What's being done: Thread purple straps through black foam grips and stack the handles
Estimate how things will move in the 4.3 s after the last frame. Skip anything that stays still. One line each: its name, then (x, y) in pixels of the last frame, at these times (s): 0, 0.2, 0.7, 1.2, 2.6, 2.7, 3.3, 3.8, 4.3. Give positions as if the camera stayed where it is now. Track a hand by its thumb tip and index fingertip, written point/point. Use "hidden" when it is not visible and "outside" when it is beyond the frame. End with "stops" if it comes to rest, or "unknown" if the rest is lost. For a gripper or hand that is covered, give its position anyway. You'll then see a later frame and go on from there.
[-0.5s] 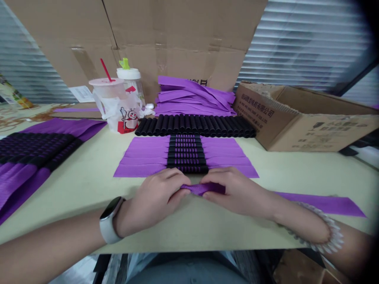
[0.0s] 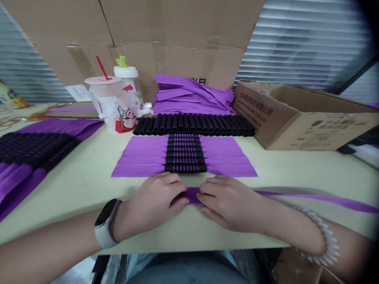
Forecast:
purple strap: (281, 196) (282, 197) (267, 194) (273, 199) (293, 202) (295, 203) (294, 199) (290, 199) (303, 202)
black slotted foam grip: hidden hidden hidden hidden hidden hidden hidden (155, 99) (182, 180)
left hand: (187, 198)/(184, 197) (186, 197)/(184, 195) (185, 198)/(185, 195) (188, 201)/(185, 205) (191, 190)/(185, 197) (193, 194)/(187, 201) (160, 115)/(155, 116) (159, 107)/(155, 111) (184, 187)/(191, 176)
right hand: (202, 206)/(205, 204) (201, 201)/(198, 201) (200, 200)/(197, 197) (198, 201)/(197, 204) (196, 195)/(204, 203) (195, 196)/(203, 205) (198, 203)/(205, 208) (197, 206)/(204, 211) (206, 185)/(210, 190)

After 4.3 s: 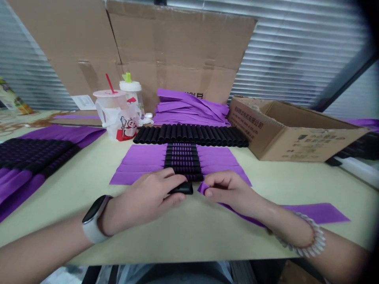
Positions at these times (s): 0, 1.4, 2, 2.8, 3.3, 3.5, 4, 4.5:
purple strap: (287, 209) (278, 211) (279, 207) (278, 210) (274, 205) (271, 203) (280, 210) (272, 202)
black slotted foam grip: (179, 189) (181, 207) (178, 205) (182, 209) (180, 209) (182, 209) (186, 210) (178, 210)
left hand: (181, 195)/(188, 184) (185, 210)/(180, 212) (181, 212)/(181, 205) (183, 212)/(185, 210) (180, 214)/(186, 206) (179, 213)/(185, 208) (183, 214)/(187, 212) (176, 212)/(181, 210)
right hand: (202, 193)/(205, 199) (196, 207)/(200, 213) (201, 211)/(197, 207) (200, 206)/(200, 216) (205, 209)/(198, 210) (204, 210)/(201, 213) (204, 208)/(208, 218) (205, 212)/(200, 213)

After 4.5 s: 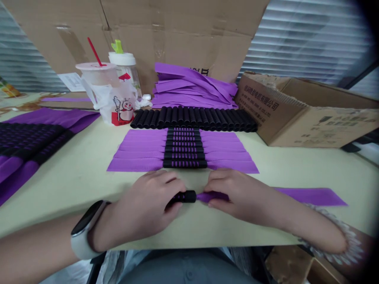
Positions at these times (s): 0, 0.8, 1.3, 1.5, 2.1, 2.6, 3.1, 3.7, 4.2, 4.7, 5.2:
purple strap: (284, 192) (286, 192) (350, 217) (352, 216) (299, 194) (291, 194) (291, 194) (299, 195) (298, 199) (303, 190) (330, 207)
black slotted foam grip: (179, 197) hidden hidden hidden (181, 189) (182, 188) (182, 188) (182, 189) (183, 190) (185, 186) (187, 186)
left hand: (177, 199)/(182, 197) (211, 199)/(203, 198) (209, 196)/(203, 200) (206, 194)/(201, 195) (180, 194)/(185, 185) (182, 191)/(185, 191) (181, 191)/(187, 185) (178, 192)/(183, 191) (178, 191)/(185, 191) (177, 192)/(182, 186) (179, 191)/(181, 191)
right hand: (208, 199)/(202, 200) (221, 200)/(220, 200) (219, 195)/(221, 202) (212, 194)/(213, 197) (210, 187)/(208, 191) (208, 186)/(214, 195) (206, 187)/(206, 193) (212, 186)/(215, 195) (207, 190)/(213, 200) (217, 184)/(214, 190) (216, 185)/(216, 192)

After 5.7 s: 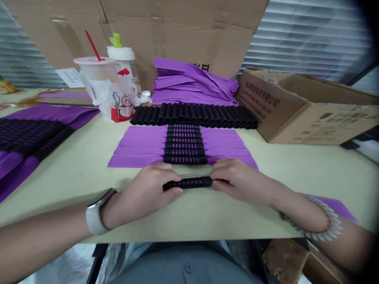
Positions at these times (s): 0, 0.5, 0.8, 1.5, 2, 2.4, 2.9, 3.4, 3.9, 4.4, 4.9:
purple strap: (320, 200) (312, 187) (313, 189) (336, 206) (343, 209) (336, 206) (346, 206) (322, 195) (324, 196) (232, 157) (193, 133)
black slotted foam grip: (188, 183) (191, 183) (190, 182) (191, 183) (192, 183) (192, 182) (197, 181) (200, 180) (199, 170) (203, 155) (223, 136)
left hand: (179, 186)/(183, 184) (178, 187)/(182, 182) (178, 186)/(182, 182) (178, 186)/(184, 185) (178, 186)/(184, 183) (177, 187)/(184, 183) (177, 192)/(184, 177) (172, 182)/(174, 188) (167, 167)/(169, 173) (151, 153)/(155, 155) (130, 129)/(134, 131)
right hand: (214, 179)/(219, 191) (222, 181)/(220, 187) (222, 180)/(223, 189) (218, 181)/(228, 193) (220, 181)/(226, 190) (218, 180)/(224, 191) (225, 180)/(232, 189) (221, 184)/(215, 182) (220, 174)/(215, 171) (227, 162)/(223, 155) (248, 142)/(243, 135)

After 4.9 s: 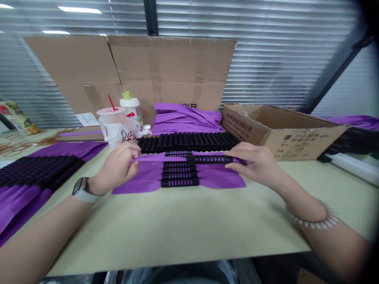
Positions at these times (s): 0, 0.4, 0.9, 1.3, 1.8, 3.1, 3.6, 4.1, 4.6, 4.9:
purple strap: (184, 159) (189, 152) (174, 163) (181, 186) (186, 209) (189, 212) (186, 203) (175, 160) (182, 157) (180, 154)
black slotted foam grip: (210, 159) (217, 152) (201, 164) (188, 185) (192, 210) (191, 212) (191, 202) (175, 160) (182, 157) (179, 154)
left hand: (135, 159)/(138, 160) (127, 152)/(126, 154) (155, 173)/(154, 159) (169, 191)/(171, 184) (164, 211)/(173, 204) (134, 232)/(133, 205) (161, 208)/(162, 204) (158, 165)/(156, 157) (143, 166)/(138, 167) (129, 156)/(125, 154)
right hand: (226, 163)/(223, 158) (233, 156)/(231, 150) (218, 168)/(215, 164) (207, 187)/(202, 179) (222, 213)/(218, 212) (222, 246)/(220, 204) (219, 203)/(218, 207) (218, 158)/(219, 161) (232, 148)/(233, 151) (233, 149)/(231, 149)

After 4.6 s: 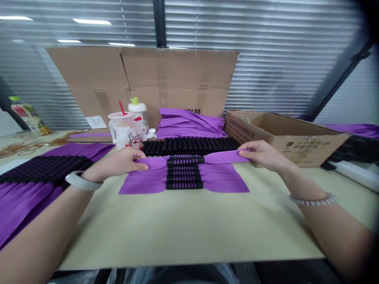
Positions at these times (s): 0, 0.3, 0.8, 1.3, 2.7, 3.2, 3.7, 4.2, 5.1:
purple strap: (187, 160) (185, 157) (185, 158) (187, 175) (186, 195) stops
black slotted foam grip: (187, 160) (184, 157) (185, 158) (188, 175) (186, 195) stops
left hand: (150, 168)/(144, 168) (136, 158)/(133, 156) (132, 152)/(134, 153) (122, 175)/(121, 171) (123, 193)/(114, 192) (141, 176)/(143, 176) (176, 201)/(179, 190) (178, 197)/(178, 191) (177, 199)/(179, 182)
right hand: (236, 152)/(237, 155) (236, 154)/(234, 153) (236, 156)/(239, 156) (251, 170)/(256, 171) (248, 191)/(257, 194) (224, 177)/(230, 179) (212, 195)/(208, 190) (209, 193)/(206, 194) (209, 190)/(205, 185)

